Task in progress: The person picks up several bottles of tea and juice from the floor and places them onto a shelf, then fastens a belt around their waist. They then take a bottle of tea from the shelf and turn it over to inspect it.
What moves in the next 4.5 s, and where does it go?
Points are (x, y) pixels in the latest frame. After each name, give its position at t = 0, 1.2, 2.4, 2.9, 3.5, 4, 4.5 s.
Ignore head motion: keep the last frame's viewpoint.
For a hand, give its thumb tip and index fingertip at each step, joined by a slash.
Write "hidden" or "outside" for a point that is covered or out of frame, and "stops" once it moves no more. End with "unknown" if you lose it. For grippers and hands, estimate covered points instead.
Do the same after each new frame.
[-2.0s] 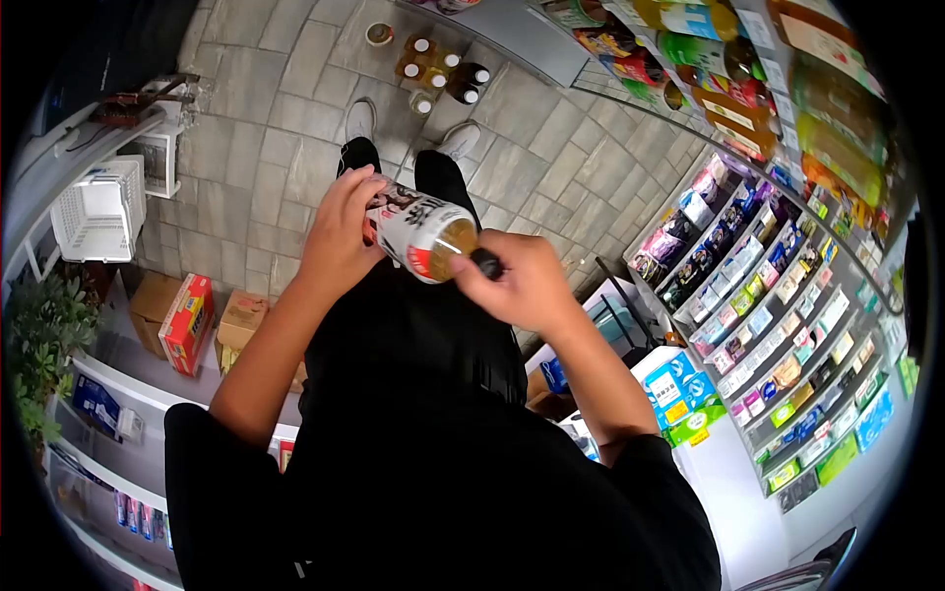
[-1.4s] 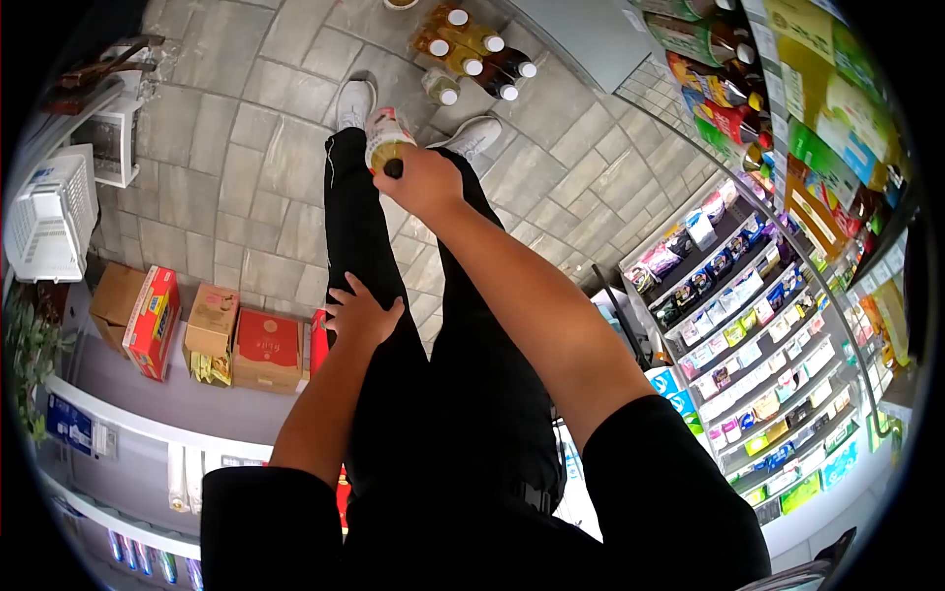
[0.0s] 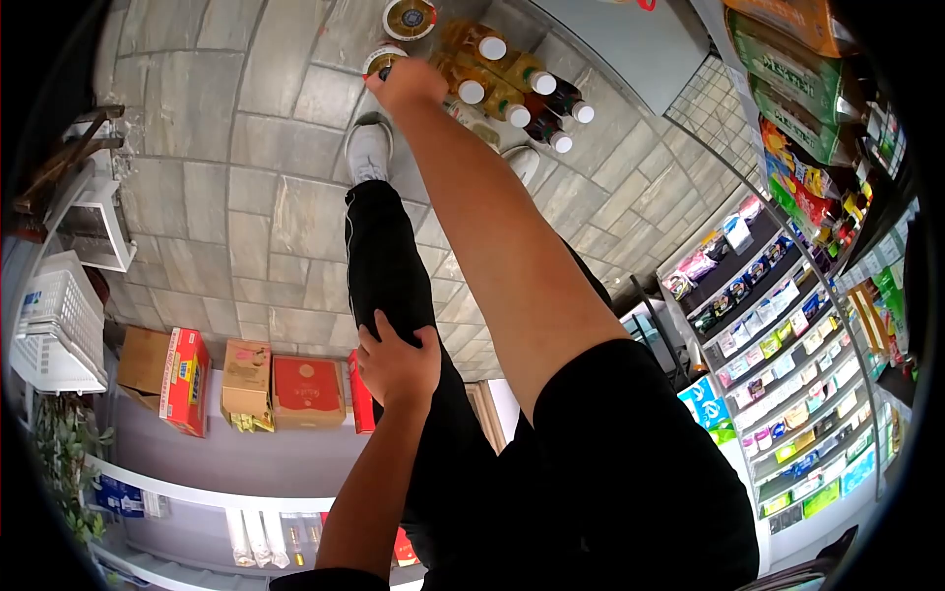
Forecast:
dark red tea bottle with white cap: (563, 99) (567, 100) (601, 122) (679, 147) (709, 118) (712, 102) hidden
left hand: (415, 333)/(374, 316) (450, 337)/(410, 321) (468, 331)/(430, 316) (473, 331)/(436, 316) (483, 328)/(448, 313) (492, 326)/(460, 309) (491, 326)/(459, 309)
right hand: (372, 83)/(398, 80) (572, 117)/(594, 110) (612, 146)/(628, 133) (688, 169)/(704, 161) (721, 137)/(734, 139) (723, 118)/(739, 114) unknown

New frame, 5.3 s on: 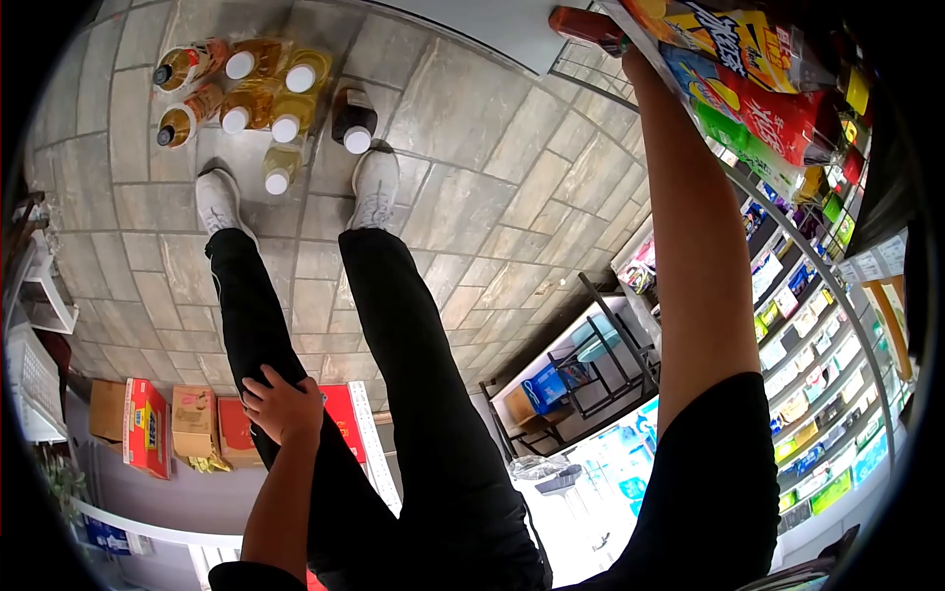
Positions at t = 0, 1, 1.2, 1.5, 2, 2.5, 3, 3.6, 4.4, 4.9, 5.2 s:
dark red tea bottle with white cap: (353, 120) (353, 120) (353, 120) (353, 120) (353, 120) (352, 113) (410, 110) (572, 70) (569, 65) (575, 59) (575, 56)
left hand: (297, 386)/(260, 369) (297, 384)/(260, 368) (295, 385)/(258, 367) (296, 385)/(259, 367) (278, 394)/(243, 374) (246, 398)/(217, 380) (242, 403)/(215, 385) (249, 401)/(222, 387) (260, 383)/(232, 373) (265, 380)/(238, 372) (267, 379)/(239, 371)

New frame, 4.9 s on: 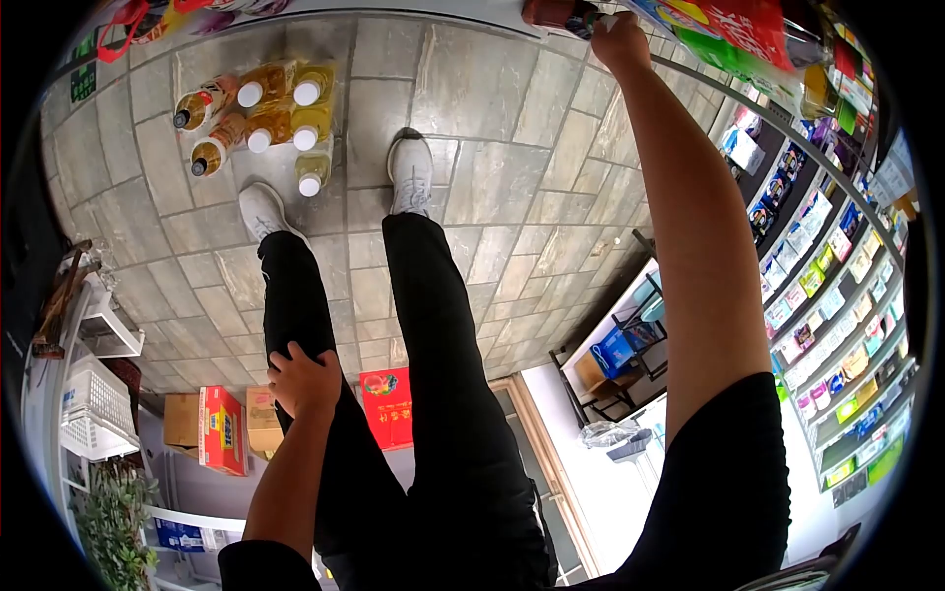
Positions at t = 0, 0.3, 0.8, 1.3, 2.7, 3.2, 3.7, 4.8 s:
left hand: (317, 358)/(293, 354) (319, 357)/(293, 354) (319, 356)/(293, 353) (315, 356)/(292, 354) (304, 362)/(282, 359) (278, 373)/(258, 367) (220, 387)/(212, 377) (259, 385)/(248, 378)
right hand: (594, 21)/(619, 18) (595, 19)/(617, 13) (606, 15)/(620, 1) (599, 13)/(621, 4) (584, 19)/(643, 25) (327, 106)/(351, 70) (263, 120)/(280, 79) (293, 115)/(295, 84)

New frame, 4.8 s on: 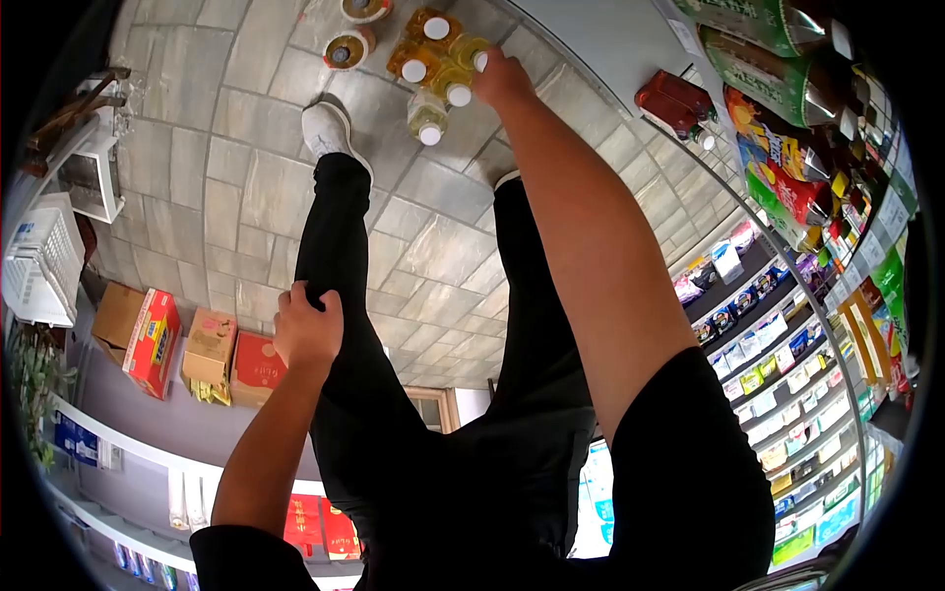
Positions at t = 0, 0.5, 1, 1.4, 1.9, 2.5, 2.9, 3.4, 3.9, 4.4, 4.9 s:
pale yellow drink bottle with white cap: (470, 53) (485, 51) (502, 49) (597, 74) (662, 70) (667, 77) hidden hidden hidden hidden hidden
left hand: (323, 295)/(300, 285) (323, 280)/(301, 274) (335, 273)/(310, 269) (358, 269)/(328, 268) (370, 269)/(341, 267) (386, 267)/(355, 266) (388, 266)/(359, 264) (392, 265)/(363, 265) stops
right hand: (477, 73)/(487, 50) (476, 58)/(484, 52) (521, 68)/(540, 53) (623, 94)/(644, 85) (685, 94)/(704, 84) (689, 95)/(697, 89) unknown

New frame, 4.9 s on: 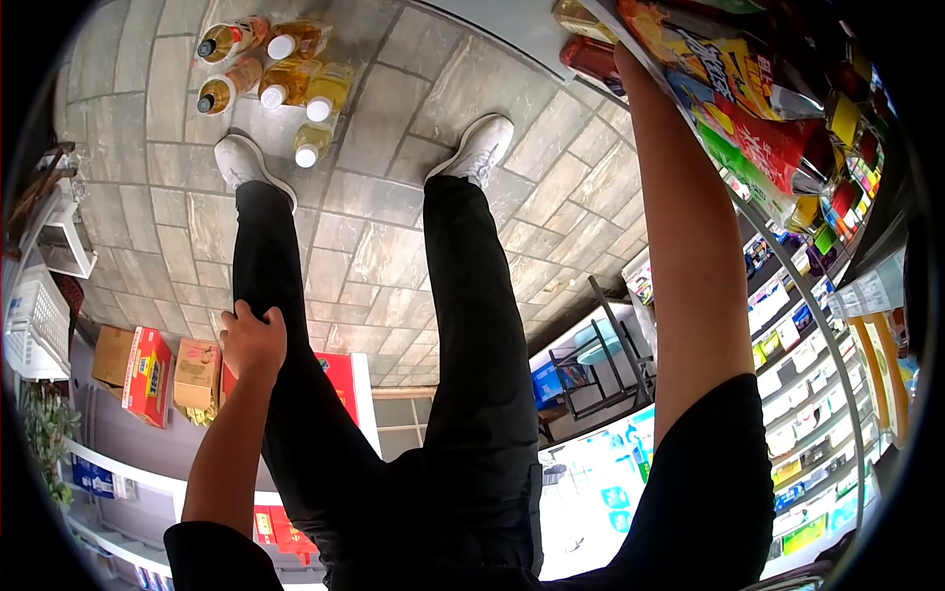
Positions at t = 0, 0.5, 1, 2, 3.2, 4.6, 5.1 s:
pale yellow drink bottle with white cap: (328, 93) (328, 93) (328, 93) (410, 71) (575, 47) (554, 43) (554, 43)
left hand: (264, 314)/(245, 316) (262, 314)/(243, 316) (254, 318)/(236, 318) (257, 320)/(239, 321) (267, 320)/(248, 321) (263, 321)/(243, 320) (243, 325)/(227, 324)

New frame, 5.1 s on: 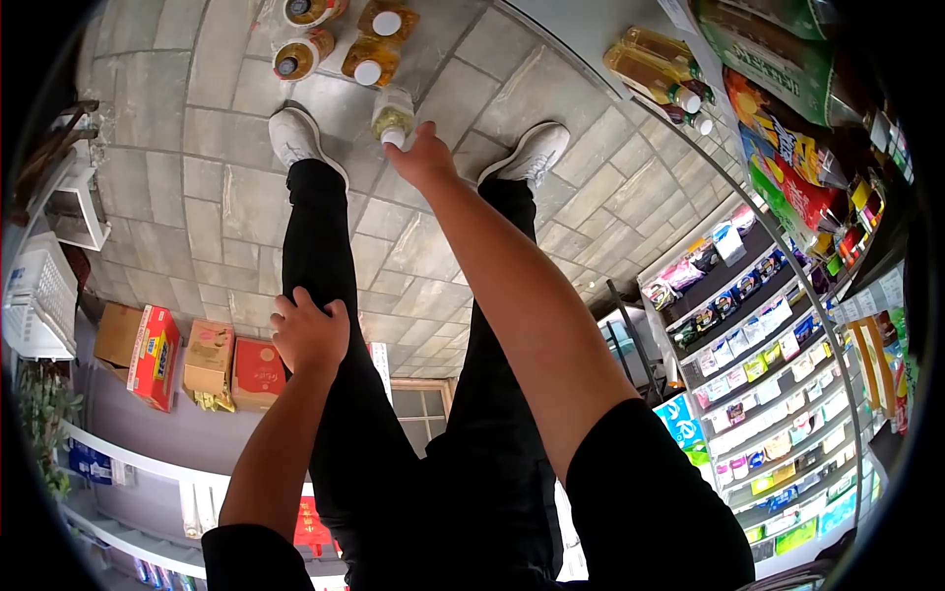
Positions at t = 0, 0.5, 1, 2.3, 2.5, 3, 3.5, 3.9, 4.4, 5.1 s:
amber tea bottle with white cap: (388, 22) (388, 22) (406, 21) (617, 25) (638, 34) stops
left hand: (325, 307)/(302, 306) (308, 310)/(287, 308) (312, 309)/(291, 309) (345, 303)/(319, 302) (349, 303)/(325, 302) stops
right hand: (387, 148)/(422, 130) (363, 51)/(391, 18) (407, 30)/(437, 15) (645, 47)/(673, 34) (655, 42)/(682, 43) (659, 33)/(688, 32) (662, 32)/(691, 32) (662, 34)/(692, 35) (661, 33)/(691, 36) (650, 43)/(682, 44)

